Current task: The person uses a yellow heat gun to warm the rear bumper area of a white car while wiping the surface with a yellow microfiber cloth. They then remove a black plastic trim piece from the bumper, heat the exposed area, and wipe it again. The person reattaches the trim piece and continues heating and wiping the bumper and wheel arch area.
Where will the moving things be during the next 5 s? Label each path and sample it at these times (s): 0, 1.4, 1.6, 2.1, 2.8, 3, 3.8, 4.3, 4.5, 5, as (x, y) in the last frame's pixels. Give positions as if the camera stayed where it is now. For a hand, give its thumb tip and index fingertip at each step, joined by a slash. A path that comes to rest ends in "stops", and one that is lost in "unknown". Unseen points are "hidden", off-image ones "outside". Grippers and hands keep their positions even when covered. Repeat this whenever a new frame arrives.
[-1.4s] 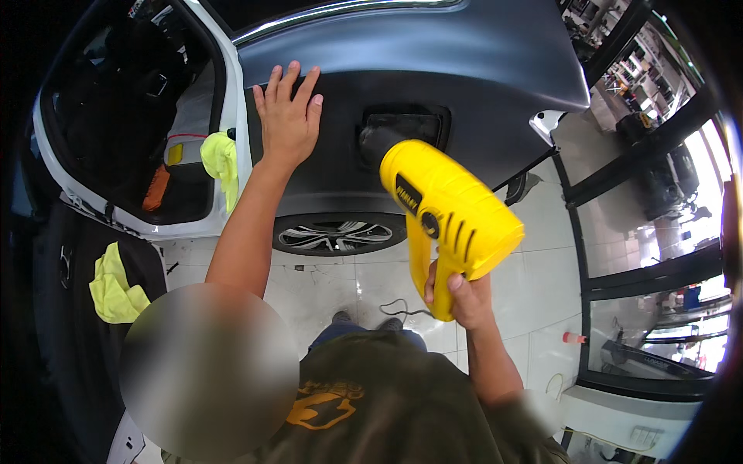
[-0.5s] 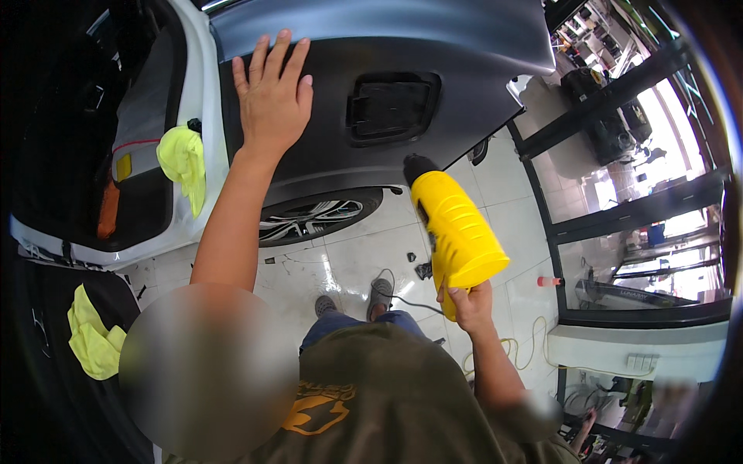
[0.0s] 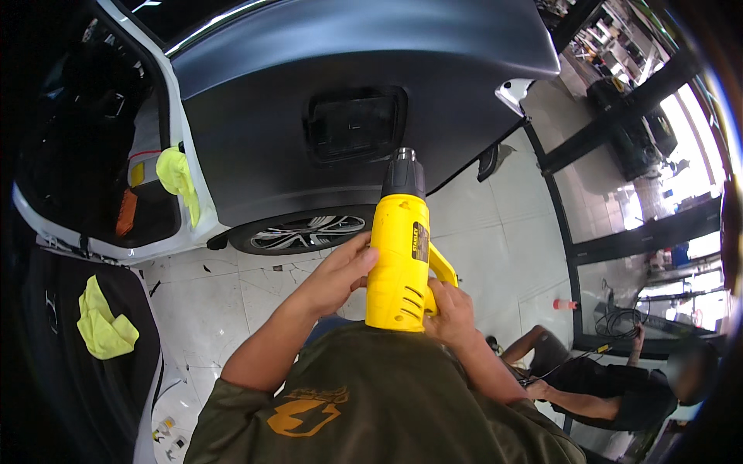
yellow heat gun: (399, 255) (304, 314) (306, 313) (291, 327) (295, 322) (297, 323) (337, 286) (332, 279) (329, 283) (313, 306)
left hand: (380, 250)/(389, 235) (316, 343)/(292, 301) (315, 342)/(292, 300) (298, 356)/(280, 313) (301, 354)/(286, 308) (303, 353)/(288, 309) (344, 320)/(331, 267) (337, 309)/(322, 261) (334, 314)/(319, 266) (319, 336)/(302, 293)
right hand: (413, 308)/(428, 277) (423, 95)/(445, 61) (414, 91)/(444, 56) (414, 109)/(447, 84) (420, 104)/(436, 100) (429, 123)/(441, 133) (459, 186)/(455, 186) (417, 201)/(402, 167) (414, 192)/(399, 157) (389, 200)/(389, 161)

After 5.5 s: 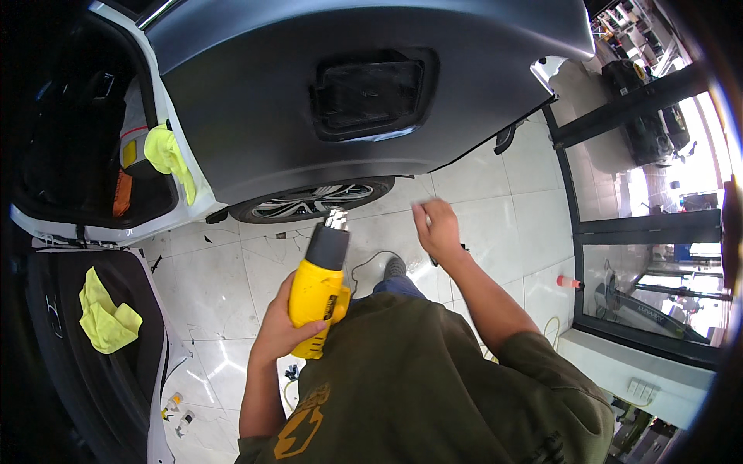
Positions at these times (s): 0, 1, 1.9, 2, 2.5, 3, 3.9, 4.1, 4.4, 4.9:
yellow heat gun: (318, 288) (301, 280) (245, 320) (246, 318) (251, 327) (265, 321) (269, 313) (270, 317) (272, 316) (278, 321)
left hand: (327, 323)/(306, 270) (313, 308)/(283, 265) (255, 333)/(239, 313) (257, 333)/(242, 312) (264, 341)/(246, 322) (279, 336)/(259, 315) (281, 329)/(261, 307) (283, 334)/(262, 312) (286, 334)/(265, 311) (293, 340)/(268, 315)
right hand: (417, 212)/(417, 203) (368, 231)/(363, 213) (326, 203)/(326, 182) (321, 197)/(322, 177) (370, 185)/(365, 162) (372, 155)/(372, 179) (368, 135)/(370, 159) (380, 134)/(377, 156) (394, 132)/(395, 151) (413, 123)/(427, 141)

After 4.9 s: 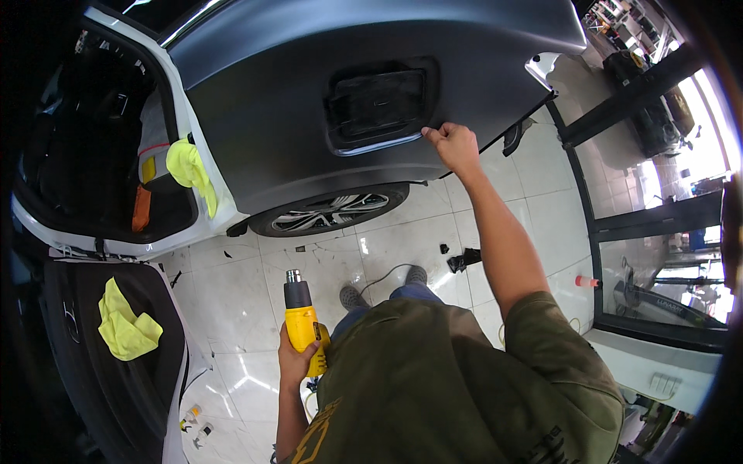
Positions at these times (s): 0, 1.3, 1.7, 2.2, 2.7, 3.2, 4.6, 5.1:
yellow heat gun: (302, 325) (331, 287) (306, 301) (321, 309) (430, 281) (460, 246) (521, 217) (525, 219)
yellow microfiber cloth: (127, 325) (127, 325) (127, 325) (127, 325) (134, 339) (137, 311) (289, 214) (278, 211)
left hand: (317, 343)/(292, 319) (340, 314)/(320, 273) (320, 324)/(295, 283) (285, 324)/(288, 321) (137, 347)/(128, 352) (126, 324)/(134, 307) (264, 205)/(272, 189) (310, 194)/(292, 185)
right hand: (426, 128)/(441, 145) (441, 166)/(433, 132) (379, 270)/(364, 240) (356, 331)/(342, 307) (426, 313)/(435, 302) (453, 304)/(461, 284) (535, 265)/(532, 236) (537, 268)/(537, 240)

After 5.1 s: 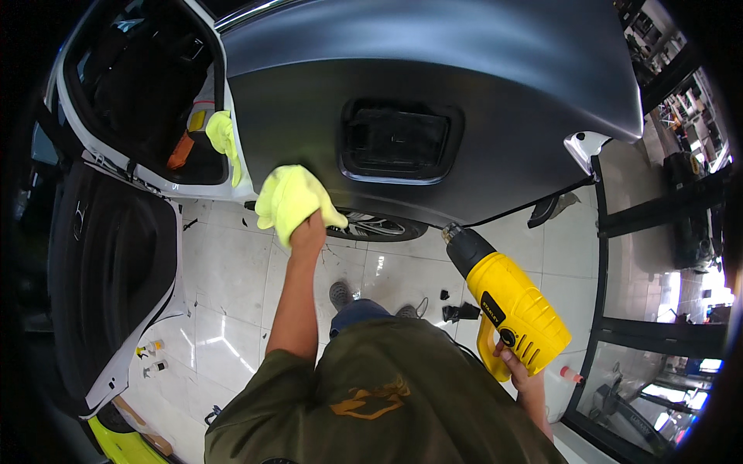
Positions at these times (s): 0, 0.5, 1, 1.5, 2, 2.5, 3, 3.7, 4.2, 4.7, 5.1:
yellow heat gun: (509, 302) (497, 292) (519, 263) (529, 304) (638, 340) (545, 363) (531, 377) (532, 370) (533, 359) (482, 294) (505, 295)
yellow microfiber cloth: (294, 201) (307, 206) (300, 190) (281, 148) (271, 113) (268, 114) (296, 170) (328, 193) (259, 104) (274, 70) (291, 56)
left hand: (322, 198)/(312, 183) (319, 200)/(309, 191) (341, 189)/(326, 172) (331, 146)/(312, 124) (331, 113)/(313, 91) (326, 116)/(314, 96) (337, 165)/(322, 156) (343, 177)/(333, 179) (320, 111)/(311, 87) (329, 96)/(332, 64) (348, 93)/(354, 57)
right hand: (498, 353)/(512, 326) (487, 349)/(491, 326) (511, 329)/(515, 300) (531, 354)/(541, 329) (622, 354)/(615, 351) (536, 369)/(532, 371) (521, 384)/(516, 387) (522, 381)/(518, 384) (519, 369)/(518, 371) (460, 354)/(468, 323) (480, 347)/(482, 318)

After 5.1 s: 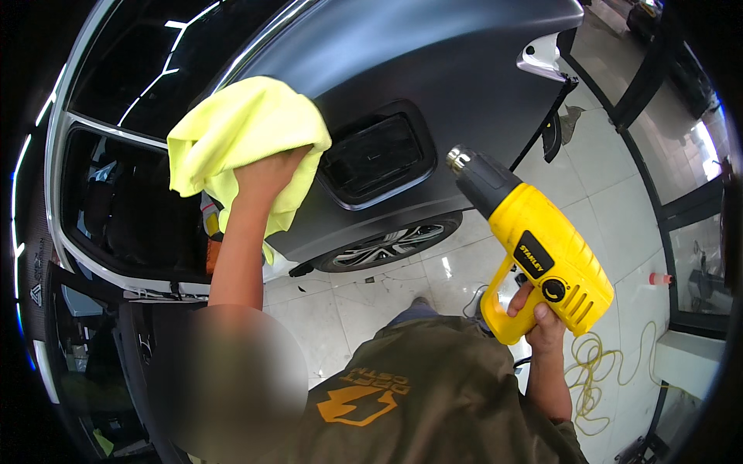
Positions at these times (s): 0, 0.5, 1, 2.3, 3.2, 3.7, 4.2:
yellow heat gun: (540, 246) (572, 253) (575, 252) (594, 229) (654, 277) (632, 311) (577, 350)
yellow microfiber cloth: (247, 139) (300, 88) (298, 98) (285, 197) (284, 173) (279, 175) (278, 134)
left hand: (308, 144)/(293, 111) (376, 105)/(367, 76) (361, 109)/(353, 73) (310, 169)/(289, 162) (307, 148)/(302, 137) (300, 155)/(296, 139) (310, 129)/(314, 100)
right hand: (536, 308)/(530, 278) (566, 313)/(561, 283) (570, 310)/(563, 283) (598, 294)/(582, 264) (638, 312)/(636, 302) (622, 329)/(615, 332) (573, 350)/(569, 354)

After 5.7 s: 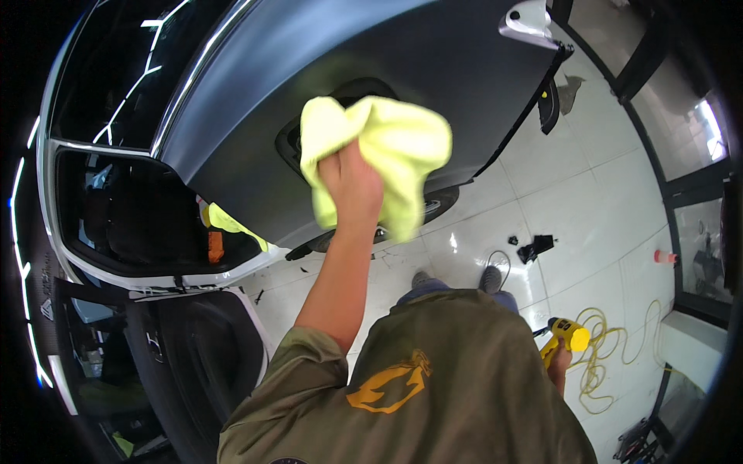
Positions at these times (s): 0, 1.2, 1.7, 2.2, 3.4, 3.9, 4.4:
yellow heat gun: (567, 335) (601, 339) (585, 372) (594, 305) (582, 314) (587, 306) (620, 221)
yellow microfiber cloth: (377, 151) (408, 141) (415, 152) (379, 191) (436, 12) (238, 158) (428, 103)
left hand: (350, 126)/(344, 113) (445, 134)/(439, 119) (453, 149)/(446, 135) (405, 188)/(402, 169) (450, 2)/outside (220, 134)/(204, 128) (450, 98)/(442, 73)
right hand: (563, 336)/(560, 338) (595, 348)/(593, 351) (580, 375)/(580, 377) (588, 316)/(588, 318) (574, 314)/(574, 315) (579, 310)/(579, 311) (611, 243)/(612, 241)

